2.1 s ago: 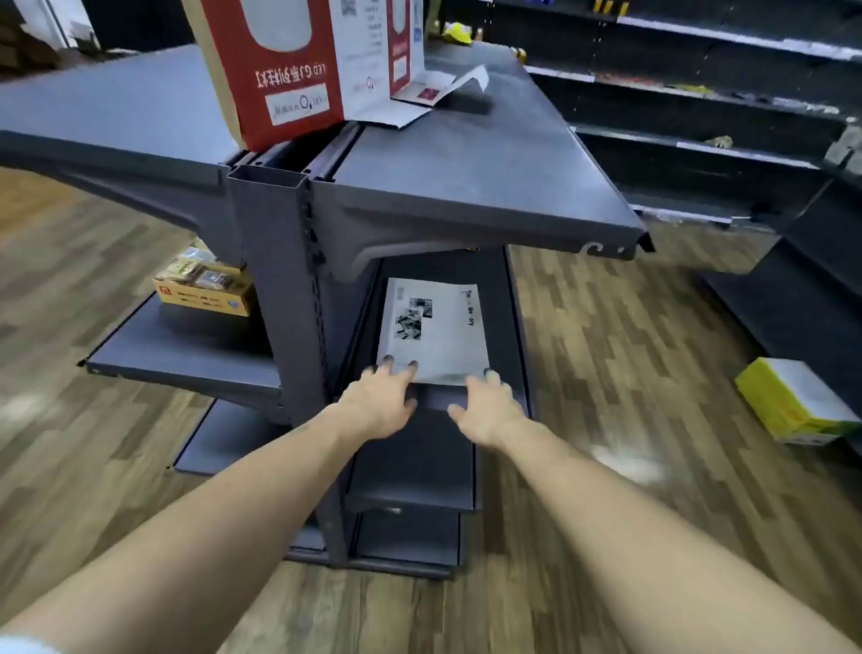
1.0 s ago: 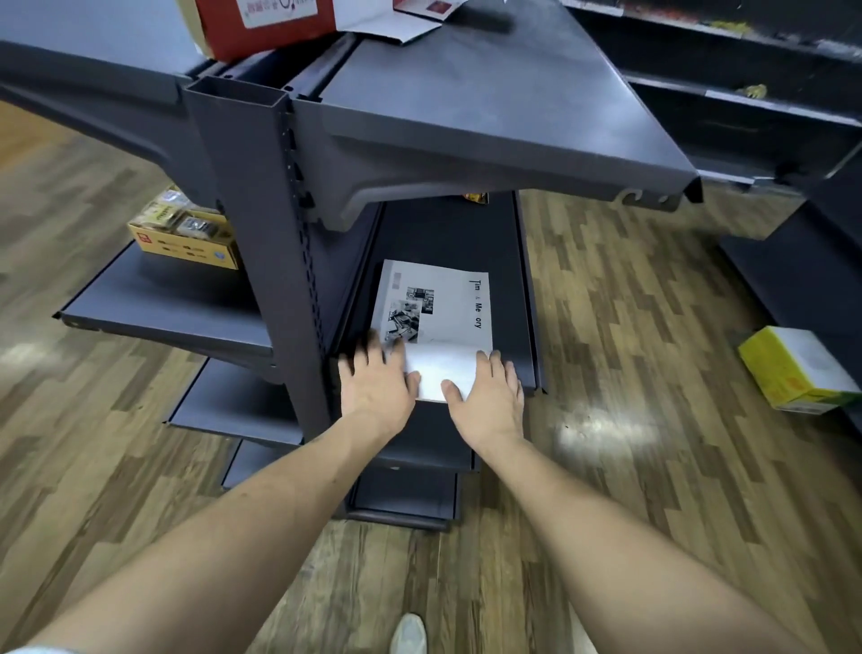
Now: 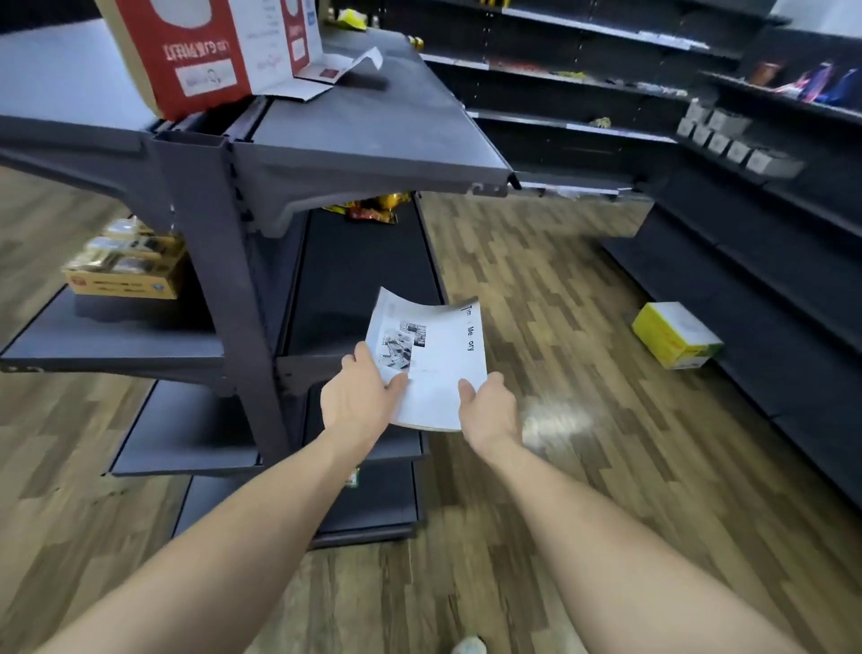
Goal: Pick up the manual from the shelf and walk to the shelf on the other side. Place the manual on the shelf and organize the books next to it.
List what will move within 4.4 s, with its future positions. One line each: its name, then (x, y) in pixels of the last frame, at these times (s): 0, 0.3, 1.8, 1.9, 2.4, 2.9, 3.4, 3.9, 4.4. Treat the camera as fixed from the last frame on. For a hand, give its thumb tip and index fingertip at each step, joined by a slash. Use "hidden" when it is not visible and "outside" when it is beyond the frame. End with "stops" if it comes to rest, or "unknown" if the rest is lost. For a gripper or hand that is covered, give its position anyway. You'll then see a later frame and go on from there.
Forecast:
white manual with photo collage cover: (430, 360) (531, 329) (753, 226) (766, 225) (828, 215) outside outside outside outside
left hand: (400, 370)/(365, 357) (503, 335)/(474, 317) (726, 231)/(716, 220) (739, 229)/(729, 218) (804, 216)/(794, 210) (839, 205)/(832, 201) outside outside outside
right hand: (468, 379)/(483, 393) (559, 352)/(573, 367) (778, 248)/(770, 260) (789, 247)/(782, 258) (844, 237)/(838, 248) outside outside outside outside

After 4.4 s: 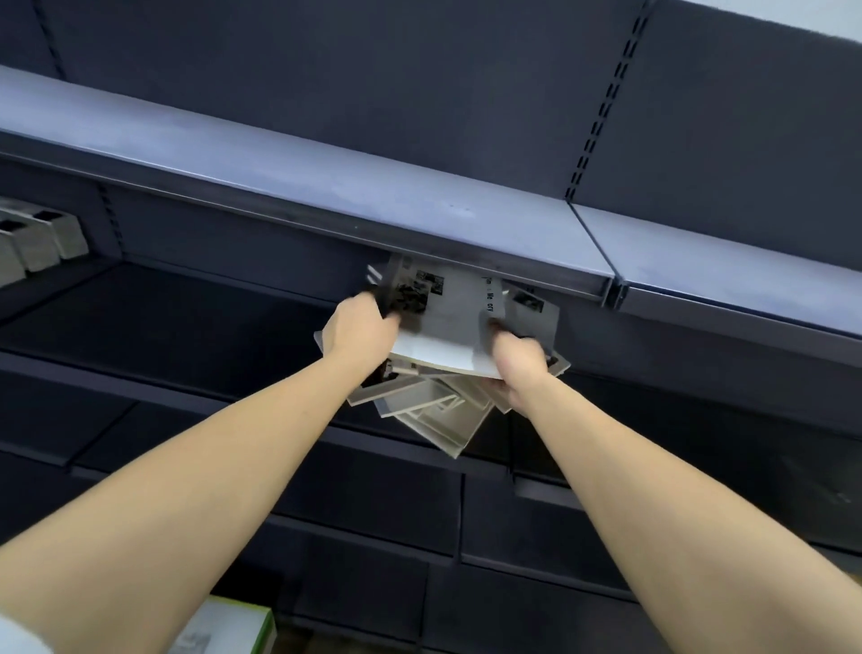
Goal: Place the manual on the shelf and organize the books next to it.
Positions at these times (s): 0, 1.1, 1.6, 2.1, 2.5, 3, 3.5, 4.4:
white manual with photo collage cover: (442, 314) (543, 344) (678, 418) (781, 517) (787, 532) (774, 505) (747, 480) (728, 462)
left hand: (388, 313)/(376, 312) (429, 337)/(433, 310) (584, 407)/(573, 379) (736, 519)/(718, 480) (746, 507)/(725, 473) (751, 484)/(734, 460) (764, 469)/(745, 446) (802, 486)/(773, 463)
right hand: (489, 320)/(494, 335) (603, 397)/(609, 382) (819, 525)/(789, 499) outside outside outside outside outside

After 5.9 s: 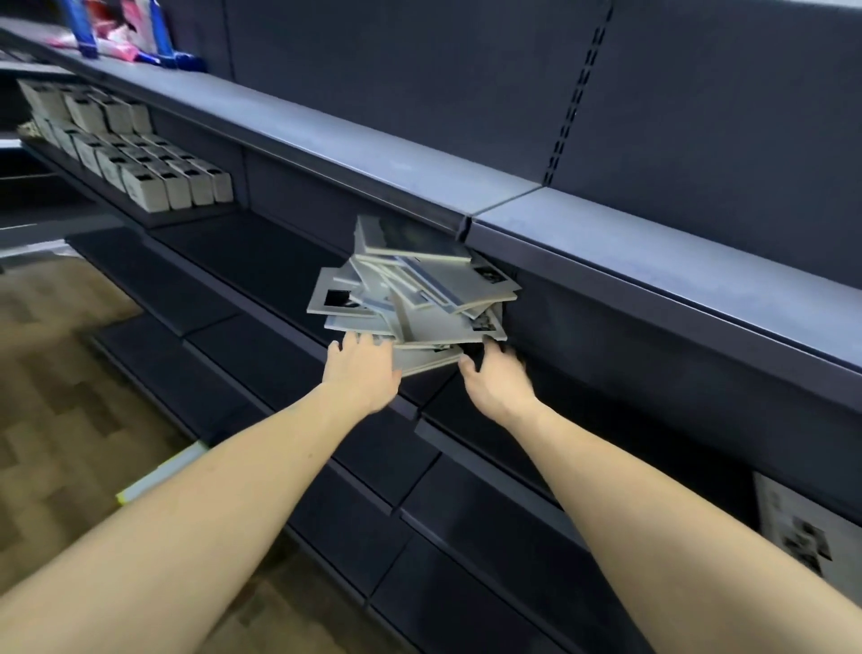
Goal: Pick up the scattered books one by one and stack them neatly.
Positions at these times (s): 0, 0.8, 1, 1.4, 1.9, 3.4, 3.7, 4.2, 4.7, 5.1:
small notebook with blue and yellow painting cover: (411, 239) (411, 239) (406, 237) (405, 238) (403, 239) (416, 265) (466, 279) (563, 340) (618, 426) (600, 440)
left hand: (397, 365)/(384, 341) (348, 285)/(337, 271) (335, 275)/(329, 256) (335, 259)/(339, 237) (337, 271)/(340, 251) (336, 285)/(344, 273) (360, 284)/(371, 265) (462, 334)/(480, 313) (545, 394)/(559, 365) (549, 422)/(556, 396)
right hand: (464, 355)/(486, 342) (383, 268)/(399, 243) (377, 266)/(384, 239) (397, 259)/(389, 251) (394, 253)/(386, 242) (418, 306)/(415, 305) (474, 322)/(479, 314) (583, 392)/(589, 379) (662, 475)/(660, 462) (633, 477)/(638, 471)

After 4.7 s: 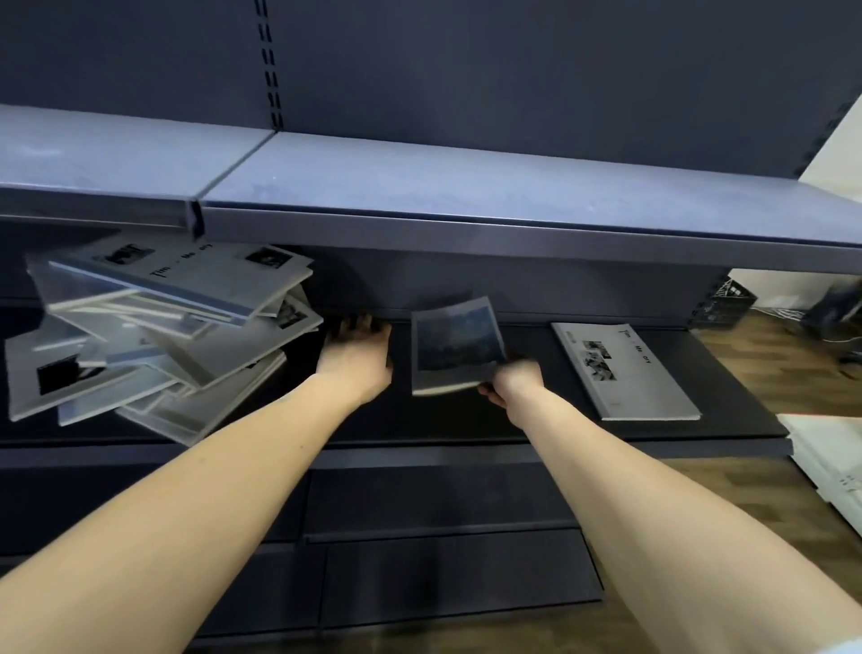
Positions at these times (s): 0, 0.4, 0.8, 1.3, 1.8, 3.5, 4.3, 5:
small notebook with blue and yellow painting cover: (455, 345) (447, 364) stops
white Time Memory notebook with two corner photos: (189, 268) (189, 268) (189, 268) (189, 268) (189, 268) (197, 284) (266, 291) (495, 361)
left hand: (385, 357)/(384, 320) (400, 379)/(395, 349) (391, 377)/(386, 353) (366, 369)/(360, 338) (283, 353)/(271, 322) (64, 317)/(49, 304) (148, 316)/(143, 310) (415, 370)/(400, 352)
right hand: (504, 369)/(498, 358) (485, 382)/(485, 373) (482, 388)/(479, 387) (457, 364)/(454, 372) (334, 325)/(340, 330) (180, 302)/(236, 312) (294, 324)/(295, 322) (560, 393)/(553, 390)

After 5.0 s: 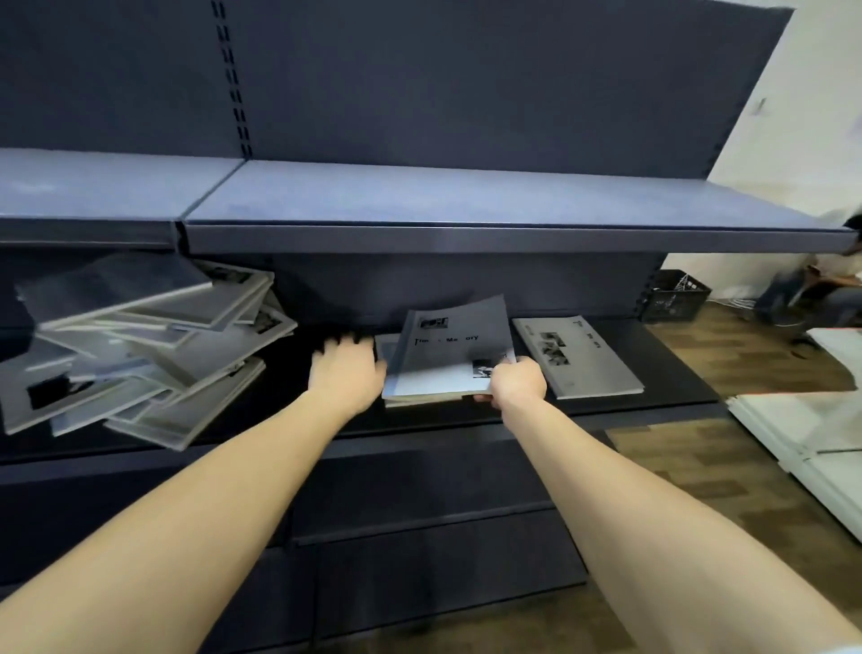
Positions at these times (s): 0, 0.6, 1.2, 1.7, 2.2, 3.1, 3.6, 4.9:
white Time Memory notebook with two corner photos: (453, 349) (567, 376) (573, 368) (568, 360) (564, 361) (565, 358) (556, 345) (556, 345)
left hand: (379, 358)/(366, 345) (516, 375)/(501, 363) (520, 362)/(505, 346) (526, 359)/(510, 353) (542, 356)/(525, 351) (542, 354)/(522, 348) (513, 361)/(483, 351) (124, 414)/(90, 415)
right hand: (508, 369)/(502, 368) (626, 395)/(621, 397) (615, 362)/(622, 375) (609, 369)/(626, 371) (608, 371)/(625, 376) (618, 366)/(627, 359) (536, 349)/(535, 338) (186, 376)/(204, 357)

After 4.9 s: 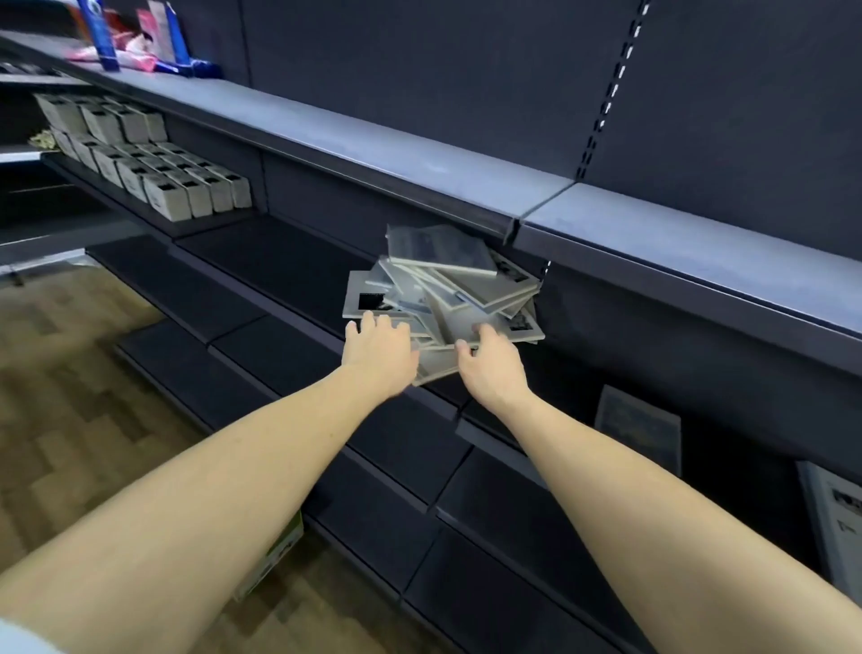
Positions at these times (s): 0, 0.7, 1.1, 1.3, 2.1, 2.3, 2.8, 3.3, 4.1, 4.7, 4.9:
small notebook with dark blue cover: (439, 249) (440, 242) (425, 239) (416, 243) (551, 315) (605, 346) (693, 402) (666, 441) (651, 431) (658, 431) (658, 431)
left hand: (415, 345)/(396, 333) (370, 283)/(359, 273) (358, 275)/(351, 266) (358, 282)/(351, 275) (465, 323)/(471, 306) (512, 346)/(515, 330) (595, 404)/(599, 376) (589, 443)/(587, 416) (590, 430)/(585, 413) (585, 390)/(582, 364) (550, 363)/(541, 343)
right hand: (462, 340)/(476, 332) (396, 260)/(417, 242) (405, 256)/(407, 262) (412, 271)/(430, 272) (585, 372)/(621, 363) (635, 407)/(671, 390) (725, 457)/(730, 442) (695, 481)/(692, 471) (645, 461)/(690, 481) (612, 390)/(644, 388) (583, 356)/(598, 349)

